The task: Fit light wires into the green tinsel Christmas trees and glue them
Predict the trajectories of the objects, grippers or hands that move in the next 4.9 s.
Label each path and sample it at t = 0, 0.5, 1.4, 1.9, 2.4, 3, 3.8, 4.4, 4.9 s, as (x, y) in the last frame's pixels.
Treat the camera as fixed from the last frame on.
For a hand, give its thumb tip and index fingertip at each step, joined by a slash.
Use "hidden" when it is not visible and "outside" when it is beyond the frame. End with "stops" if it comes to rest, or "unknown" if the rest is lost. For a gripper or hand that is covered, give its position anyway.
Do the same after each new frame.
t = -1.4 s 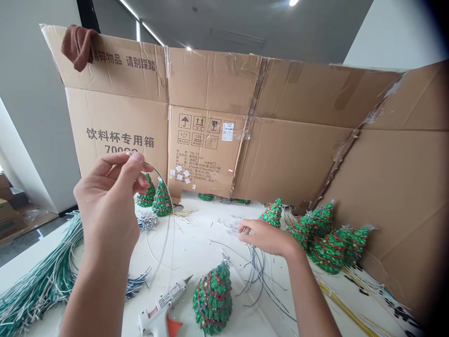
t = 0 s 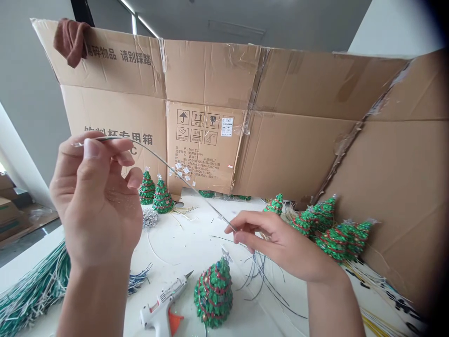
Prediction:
green and white light wire: (175, 173) (192, 164) (220, 203) (209, 201) (210, 207) (197, 194) (191, 200) (293, 121) (320, 183)
left hand: (105, 136)/(102, 139) (133, 143)/(129, 145) (158, 150)/(154, 152) (143, 149)/(146, 150) (139, 149)/(145, 148) (139, 152)/(138, 150) (117, 153)/(110, 151) (220, 218)/(219, 205) (210, 285)/(228, 255)
right hand: (232, 234)/(228, 238) (235, 227)/(230, 228) (238, 235)/(224, 236) (230, 227)/(218, 227) (226, 245)/(224, 233) (245, 230)/(237, 237) (241, 239)/(238, 243) (306, 201)/(303, 207) (301, 190)/(300, 194)

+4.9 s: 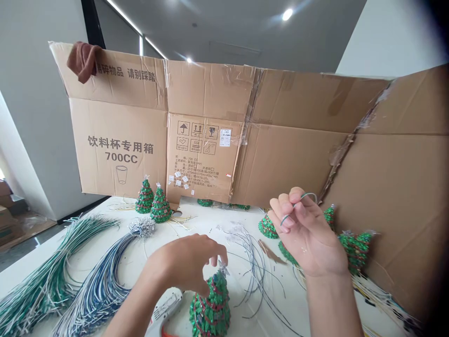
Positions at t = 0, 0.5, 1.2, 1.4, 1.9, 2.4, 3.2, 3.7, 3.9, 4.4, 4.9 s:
green tinsel Christmas tree with star: (211, 307) (212, 305) (224, 271) (222, 257) hidden (204, 251) (201, 246) (201, 246) (202, 244) (199, 247) (197, 248)
green and white light wire: (311, 195) (301, 194) (301, 205) (307, 213) (294, 237) (278, 257) (270, 257) (261, 252) (263, 251) (276, 247) (270, 262)
left hand: (206, 299)/(226, 267) (221, 299)/(227, 278) (223, 250)/(224, 236) (217, 228)/(216, 223) (216, 222)/(216, 223) (213, 219)/(212, 219) (216, 217)/(212, 220) (219, 217)/(215, 218) (217, 214)/(213, 211) (221, 214)/(216, 210) (221, 213)/(217, 210)
right hand: (293, 202)/(293, 206) (285, 202)/(282, 205) (261, 206)/(257, 211) (253, 212)/(249, 217) (241, 221)/(238, 226) (230, 235)/(226, 239) (227, 228)/(222, 232) (226, 221)/(222, 229) (226, 217)/(222, 226) (226, 216)/(229, 224) (227, 217)/(230, 229)

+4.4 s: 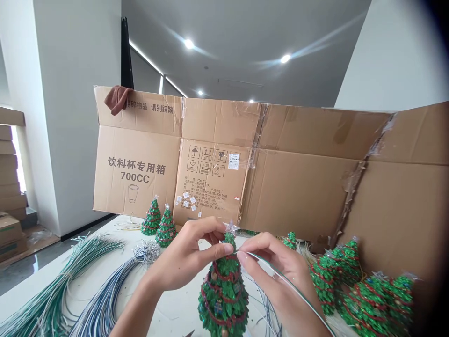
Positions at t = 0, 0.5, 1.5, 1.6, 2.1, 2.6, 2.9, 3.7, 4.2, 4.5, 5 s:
green tinsel Christmas tree with star: (224, 290) (223, 288) (220, 283) (219, 282) (218, 282) (217, 284) (217, 288) stops
green and white light wire: (297, 292) (293, 311) (298, 299) (294, 303) (292, 316) (292, 311) (290, 307) (299, 282) (297, 300) (296, 301) (308, 294)
left hand: (234, 245)/(228, 240) (234, 244)/(229, 240) (232, 239)/(228, 235) (232, 240)/(229, 236) (233, 238)/(230, 234) (233, 238)/(229, 238) (234, 238)/(231, 239) stops
right hand: (240, 248)/(243, 257) (241, 249)/(244, 264) (242, 248)/(238, 251) (242, 247)/(237, 253) (238, 250)/(235, 261) (240, 246)/(237, 256) (240, 244)/(237, 252) (238, 244)/(237, 248) (241, 243)/(241, 255) (237, 249)/(238, 260) (238, 249)/(238, 252)

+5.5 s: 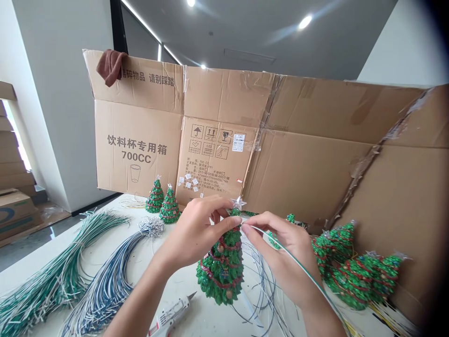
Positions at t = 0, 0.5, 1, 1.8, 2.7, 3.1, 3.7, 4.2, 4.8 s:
green tinsel Christmas tree with star: (222, 262) (224, 261) (223, 260) (219, 268) (224, 265) (227, 265) (229, 273) (227, 274) (225, 268)
green and white light wire: (307, 273) (307, 264) (306, 266) (306, 268) (301, 268) (304, 263) (315, 256) (313, 262) (311, 261)
left hand: (241, 216)/(237, 216) (247, 217)/(242, 215) (246, 216)/(241, 213) (247, 216)/(242, 218) (248, 213)/(244, 214) (249, 216)/(245, 214) (249, 221)/(245, 221) (249, 223)/(245, 218) (247, 218)/(243, 214)
right hand: (245, 223)/(245, 230) (249, 220)/(249, 226) (246, 219)/(245, 224) (246, 222)/(245, 227) (246, 221)/(248, 230) (250, 218)/(249, 224) (258, 224)/(252, 222) (257, 224)/(256, 230) (255, 220)/(252, 225)

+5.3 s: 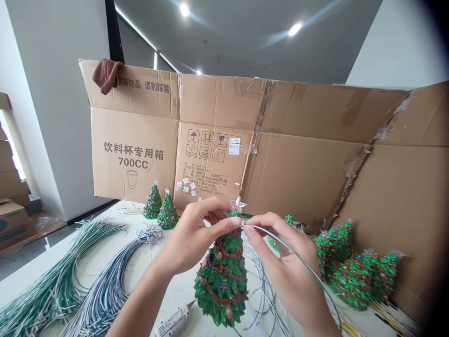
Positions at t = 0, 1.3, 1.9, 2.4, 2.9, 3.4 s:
green tinsel Christmas tree with star: (222, 274) (219, 267) (217, 264) (220, 261) stops
green and white light wire: (305, 264) (301, 268) (253, 287) (248, 296) stops
left hand: (241, 218)/(238, 216) (239, 231)/(236, 236) (229, 238)/(226, 240) (221, 245)/(216, 228) (140, 327)/outside outside
right hand: (246, 225)/(245, 231) (238, 233)/(236, 239) (237, 270)/(240, 251) (271, 289)/(271, 292) outside outside

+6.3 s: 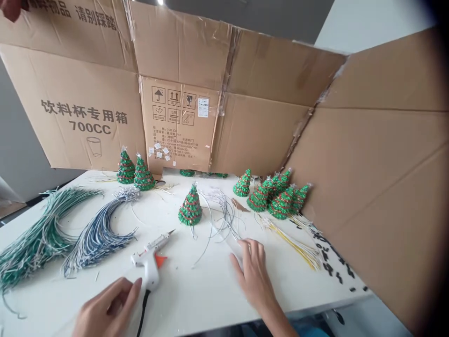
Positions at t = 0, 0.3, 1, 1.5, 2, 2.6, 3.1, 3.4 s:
green tinsel Christmas tree with star: (191, 207) (191, 207) (191, 207) (191, 207) (191, 207) (190, 210) (172, 275) (182, 302)
green and white light wire: (211, 223) (211, 223) (211, 223) (211, 223) (211, 223) (211, 223) (183, 282) outside
right hand: (234, 253)/(236, 243) (236, 255)/(238, 253) (238, 256)/(240, 261) (240, 256)/(239, 261) (242, 256)/(240, 261) (244, 255)/(242, 258) (245, 260)/(242, 263) (246, 265)/(242, 266)

